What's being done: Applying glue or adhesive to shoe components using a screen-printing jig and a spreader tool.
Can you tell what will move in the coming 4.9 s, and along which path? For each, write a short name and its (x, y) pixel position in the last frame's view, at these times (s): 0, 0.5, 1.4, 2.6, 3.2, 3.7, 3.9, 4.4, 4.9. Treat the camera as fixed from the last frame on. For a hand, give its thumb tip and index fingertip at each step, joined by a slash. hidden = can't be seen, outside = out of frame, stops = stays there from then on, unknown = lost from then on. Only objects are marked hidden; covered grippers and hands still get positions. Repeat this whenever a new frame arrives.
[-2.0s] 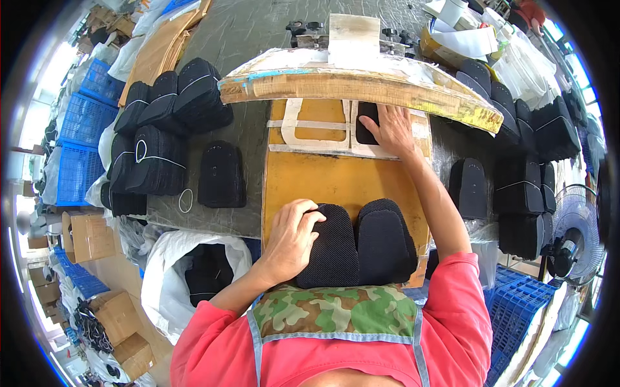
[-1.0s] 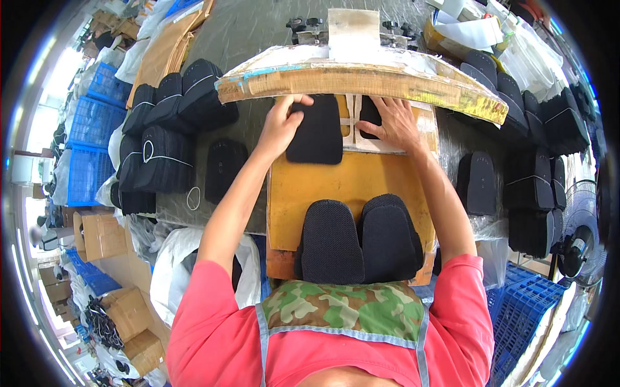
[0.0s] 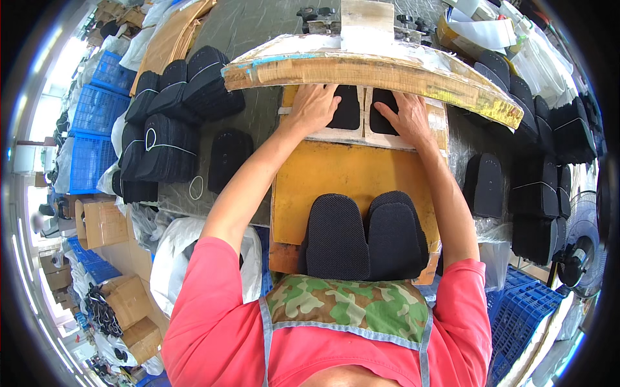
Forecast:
left hand: (341, 97)/(336, 72) (344, 96)/(342, 78) (335, 83)/(332, 75) (336, 99)/(331, 76) (344, 104)/(344, 83) (339, 98)/(340, 79) (333, 98)/(334, 80) (337, 95)/(337, 80) (291, 83)/(292, 75)

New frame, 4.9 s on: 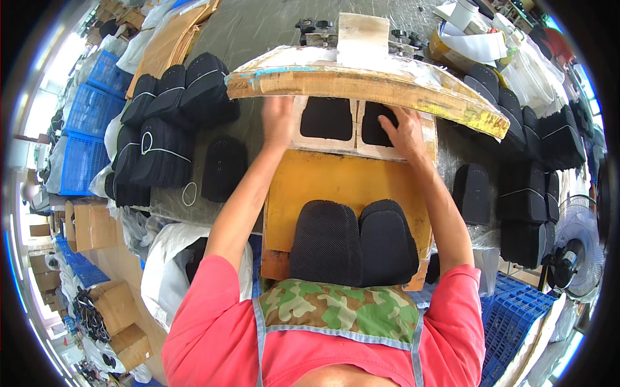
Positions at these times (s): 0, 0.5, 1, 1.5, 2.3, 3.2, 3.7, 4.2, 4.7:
wooden screen-printing frame: (364, 75) (355, 102) (354, 109) (352, 110) (357, 111) (359, 99) (371, 77) stops
flat wooden spreader: (362, 38) (362, 38) (360, 80) (329, 93) (348, 83) (370, 42) stops
black fabric shoe piece: (382, 125) hidden hidden hidden hidden hidden (384, 126) (451, 153) (468, 189)
black fabric shoe piece: (326, 119) (326, 119) (326, 119) (326, 119) (326, 119) (326, 119) (326, 119) (323, 115) (267, 128)
left hand: (289, 93)/(290, 85) (246, 129)/(266, 107) (283, 154)/(284, 154) (283, 156)/(284, 156) (283, 155)/(286, 154) (248, 130)/(260, 120) (251, 95)/(263, 89) (304, 105)/(303, 97) (248, 121)/(243, 110)
right hand: (381, 119)/(389, 103) (498, 119)/(497, 106) (376, 83)/(373, 79) (344, 97)/(341, 91) (365, 91)/(363, 85) (439, 86)/(424, 70) (403, 117)/(404, 112) (469, 157)/(471, 139) (485, 191)/(491, 177)

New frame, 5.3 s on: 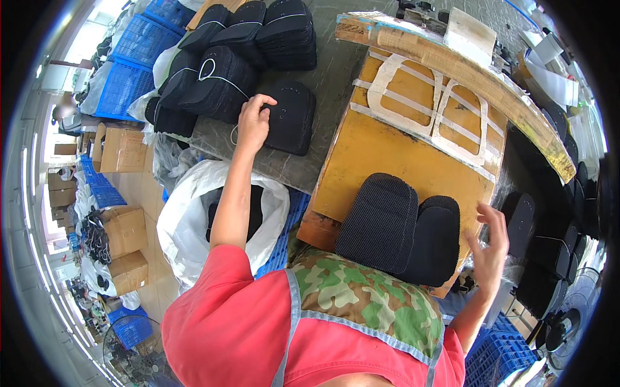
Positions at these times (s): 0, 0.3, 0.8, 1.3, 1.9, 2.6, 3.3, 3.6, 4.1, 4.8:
black fabric shoe piece: (433, 242) (433, 242) (433, 242) (435, 249) (445, 239) (440, 247) (468, 133) (459, 124) stops
left hand: (268, 113)/(273, 105) (296, 104)/(287, 81) (331, 104)/(325, 84) (379, 198)/(397, 176) (372, 211)/(400, 184) (372, 205)/(401, 200) (381, 220)/(404, 187) (376, 219)/(399, 186) (378, 220)/(398, 206) (374, 215)/(396, 194)
right hand: (465, 235)/(481, 206) (444, 238)/(459, 201) (446, 231)/(465, 205) (441, 239)/(457, 217) (454, 227)/(475, 201) (445, 236)/(462, 208) (486, 112)/(493, 102) (463, 98)/(474, 85) (449, 109)/(462, 90) (446, 111)/(463, 92)

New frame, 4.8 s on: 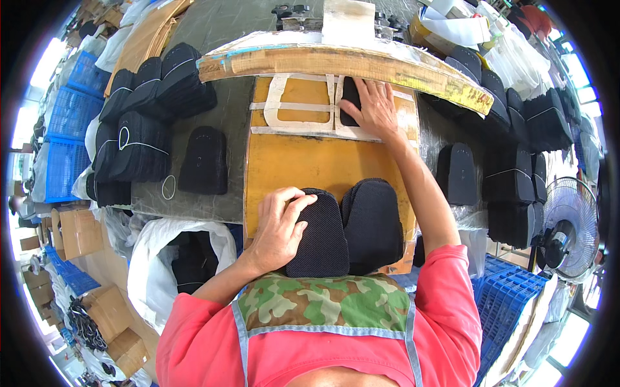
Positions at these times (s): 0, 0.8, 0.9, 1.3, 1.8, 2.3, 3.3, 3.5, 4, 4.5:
black fabric shoe piece: (318, 233) (318, 233) (318, 233) (318, 233) (320, 233) (306, 232) (307, 102) stops
left hand: (302, 223)/(311, 197) (297, 225)/(310, 211) (295, 225)/(308, 211) (295, 226)/(307, 210) (293, 227)/(304, 210) (279, 219)/(286, 206) (316, 90)/(306, 68) (318, 89)/(313, 75) (311, 95)/(313, 78) (321, 101)/(308, 74)
right hand: (345, 100)/(357, 75) (401, 113)/(397, 106) (388, 103)/(386, 95) (344, 104)/(357, 77) (342, 104)/(355, 79) (336, 107)/(349, 79) (338, 114)/(351, 82) (342, 112)/(353, 81) (349, 104)/(358, 84) (350, 105)/(357, 84)

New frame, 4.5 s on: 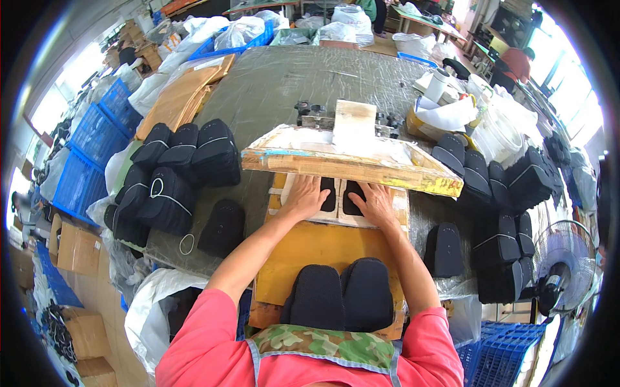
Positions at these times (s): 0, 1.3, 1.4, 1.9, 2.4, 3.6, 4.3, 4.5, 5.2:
wooden screen-printing frame: (351, 157) (351, 157) (351, 157) (348, 159) (339, 186) (336, 186) (331, 187) (340, 188) (355, 165)
flat wooden spreader: (355, 123) (355, 123) (355, 123) (355, 123) (355, 123) (322, 153) (356, 208) (362, 156) (366, 128)
left hand: (327, 191)/(319, 166) (320, 189)/(322, 169) (320, 190)/(323, 170) (233, 146)/(253, 129) (273, 219)/(275, 213) (281, 216)/(282, 211) (271, 218)/(273, 214) (274, 218)/(275, 213) (239, 150)/(258, 139)
right hand: (352, 195)/(359, 176) (363, 188)/(365, 175) (363, 189)/(366, 176) (435, 186)/(437, 180) (378, 140)/(382, 118) (334, 150)/(331, 148) (378, 208)/(371, 200) (374, 161)/(372, 149) (388, 202)/(386, 193)

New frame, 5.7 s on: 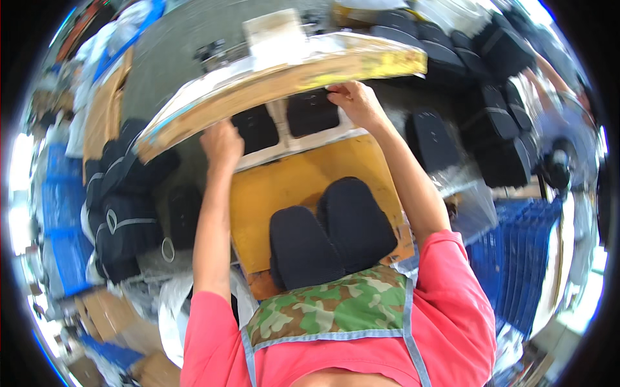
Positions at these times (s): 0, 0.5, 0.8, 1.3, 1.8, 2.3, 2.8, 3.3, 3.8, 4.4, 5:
black fabric shoe piece: (312, 112) (429, 137) stops
black fabric shoe piece: (254, 131) (244, 133) (170, 207) (185, 218) stops
black fabric shoe piece: (356, 223) (356, 223) (356, 223) (356, 223) (356, 223) (358, 229) (359, 227) (355, 201) (312, 112) (308, 113) (305, 113)
left hand: (232, 131)/(228, 119) (216, 136)/(212, 130) (159, 213)/(156, 207) (171, 220)/(172, 212) (197, 195)/(185, 180) (201, 195)/(185, 176) (304, 247)/(305, 207) (304, 254)/(315, 225) (280, 247)/(278, 216) (280, 248)/(285, 231) (270, 236)/(277, 222)
right hand: (331, 97)/(331, 88) (446, 130)/(445, 113) (452, 126)/(456, 112) (431, 146)/(450, 114) (356, 209)/(351, 178) (351, 220)/(349, 187) (351, 220)/(355, 187) (370, 174)/(370, 160) (311, 75)/(308, 61) (296, 111)/(300, 81) (287, 129)/(286, 85)

